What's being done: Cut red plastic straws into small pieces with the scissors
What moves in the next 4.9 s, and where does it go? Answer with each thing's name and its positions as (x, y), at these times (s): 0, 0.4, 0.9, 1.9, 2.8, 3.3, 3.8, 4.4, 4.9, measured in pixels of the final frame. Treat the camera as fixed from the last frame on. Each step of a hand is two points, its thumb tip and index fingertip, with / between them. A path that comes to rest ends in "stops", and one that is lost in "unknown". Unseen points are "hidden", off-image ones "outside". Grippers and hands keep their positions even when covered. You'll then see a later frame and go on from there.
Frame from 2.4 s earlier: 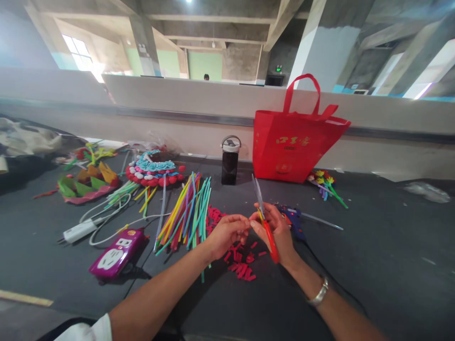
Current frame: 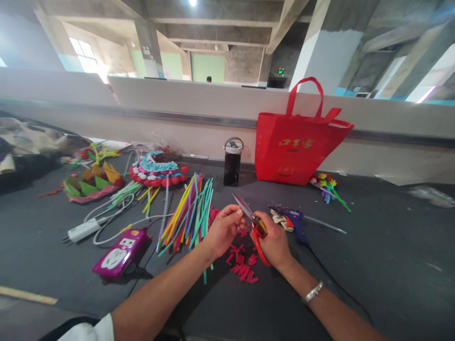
red and yellow handled scissors: (255, 224) (253, 223) (253, 223) (253, 228) (263, 219) (268, 214) (255, 219) stops
left hand: (243, 213)/(241, 213) (242, 213)/(240, 212) (242, 213)/(241, 213) (239, 213)/(238, 216) (234, 217)/(241, 213) (253, 226)/(253, 232) (242, 206)/(240, 207) stops

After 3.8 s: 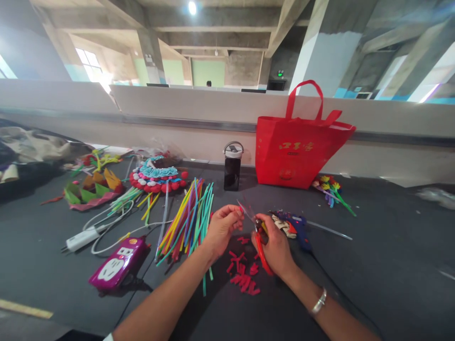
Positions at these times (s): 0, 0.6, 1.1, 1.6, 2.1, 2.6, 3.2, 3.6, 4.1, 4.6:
red and yellow handled scissors: (257, 225) (256, 226) (256, 226) (256, 227) (256, 227) (256, 228) (261, 224) (267, 222) stops
small red straw piece: (242, 210) (244, 215) (244, 214) (243, 211) (244, 212) (242, 211) (243, 214) (253, 225) (257, 228) (256, 229)
left hand: (242, 213)/(241, 213) (246, 216)/(244, 218) (244, 214)/(242, 216) (244, 216)/(242, 217) (243, 215)/(242, 216) (243, 215)/(241, 216) (245, 218)/(245, 219) (249, 229)/(253, 230) (253, 232)/(257, 234) (255, 234)/(255, 233)
right hand: (256, 233)/(255, 218) (260, 236)/(254, 220) (260, 234)/(255, 220) (259, 237)/(253, 221) (258, 236)/(253, 222) (257, 236)/(252, 222) (257, 229)/(258, 219) (256, 229)/(262, 216) stops

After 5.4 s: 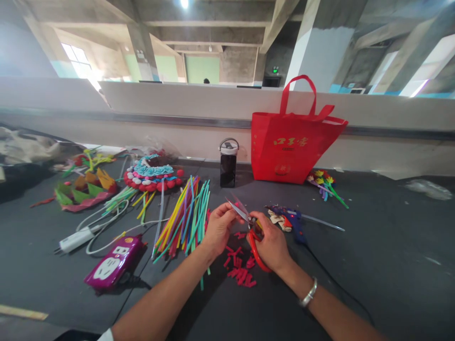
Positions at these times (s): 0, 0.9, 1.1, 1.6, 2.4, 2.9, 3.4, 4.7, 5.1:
red and yellow handled scissors: (250, 223) (251, 223) (250, 223) (251, 223) (263, 217) (263, 217) (263, 217) (253, 220) (252, 220)
small red straw piece: (237, 206) (237, 206) (237, 206) (237, 207) (249, 221) (252, 224) (252, 226) (237, 208) (238, 208)
left hand: (239, 212)/(239, 213) (238, 210)/(237, 213) (238, 211)/(238, 213) (239, 211)/(238, 212) (249, 225)/(250, 226) (250, 230)/(253, 231) (250, 229)/(252, 230) (241, 213)/(239, 215) (241, 212)/(239, 215)
right hand: (254, 234)/(249, 217) (255, 233)/(248, 217) (254, 232)/(248, 216) (254, 232)/(247, 216) (253, 223)/(257, 210) (256, 222)/(257, 210) (255, 222)/(257, 210) (257, 229)/(251, 214) (257, 228)/(251, 214)

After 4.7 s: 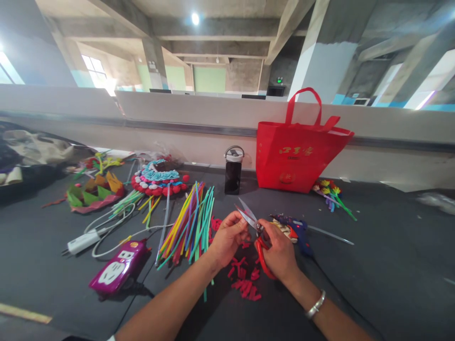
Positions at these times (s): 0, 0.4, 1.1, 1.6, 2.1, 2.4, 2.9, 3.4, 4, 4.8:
red and yellow handled scissors: (258, 228) (258, 229) (258, 229) (258, 229) (259, 229) (260, 225) (258, 225) (259, 225) (257, 227) (273, 224)
small red straw piece: (243, 216) (244, 215) (244, 215) (243, 216) (243, 215) (237, 213) (236, 213) (235, 210) (235, 212) (255, 228)
left hand: (247, 221)/(245, 223) (247, 220)/(245, 223) (247, 220)/(246, 221) (246, 219)/(246, 221) (245, 218)/(244, 219) (240, 213)/(237, 216) (239, 213)/(237, 216) (237, 212)/(235, 214) (236, 212)/(235, 214) (254, 232)/(254, 234)
right hand: (262, 238)/(257, 222) (263, 237)/(257, 222) (261, 239)/(256, 223) (262, 238)/(256, 222) (262, 237)/(257, 222) (264, 234)/(260, 219) (263, 234)/(259, 220) (264, 234)/(259, 219) (262, 236)/(257, 221) (261, 231)/(265, 215)

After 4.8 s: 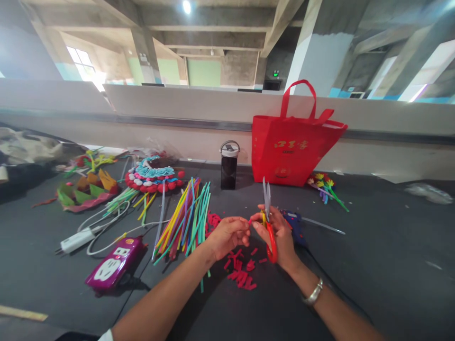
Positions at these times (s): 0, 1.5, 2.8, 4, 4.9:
red and yellow handled scissors: (268, 217) (252, 228) (257, 222) (265, 214) (262, 214)
small red straw piece: (250, 222) (241, 210) (238, 208) hidden hidden
left hand: (249, 226)/(249, 227) (241, 214)/(241, 216) (239, 213)/(240, 213) (232, 228)/(235, 227) (242, 237)/(243, 239)
right hand: (256, 225)/(260, 209) (252, 235)/(248, 219) (252, 228)/(252, 217) (259, 219)/(262, 210) (259, 219)/(259, 209)

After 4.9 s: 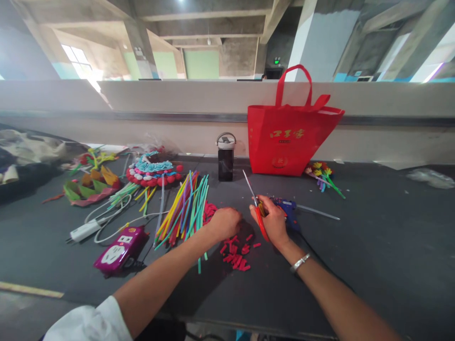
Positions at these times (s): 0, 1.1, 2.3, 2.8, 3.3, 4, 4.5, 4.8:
red and yellow handled scissors: (256, 203) (243, 215) (243, 216) (243, 216) (242, 216) (243, 214) (244, 216) (250, 210)
left hand: (238, 225)/(238, 227) (233, 203)/(232, 205) stops
right hand: (252, 207)/(253, 198) (245, 223)/(241, 208) (244, 223)/(240, 209) (243, 222)/(239, 210) (243, 223)/(239, 209) (245, 223)/(240, 208) (245, 221)/(241, 209) (248, 214)/(247, 204)

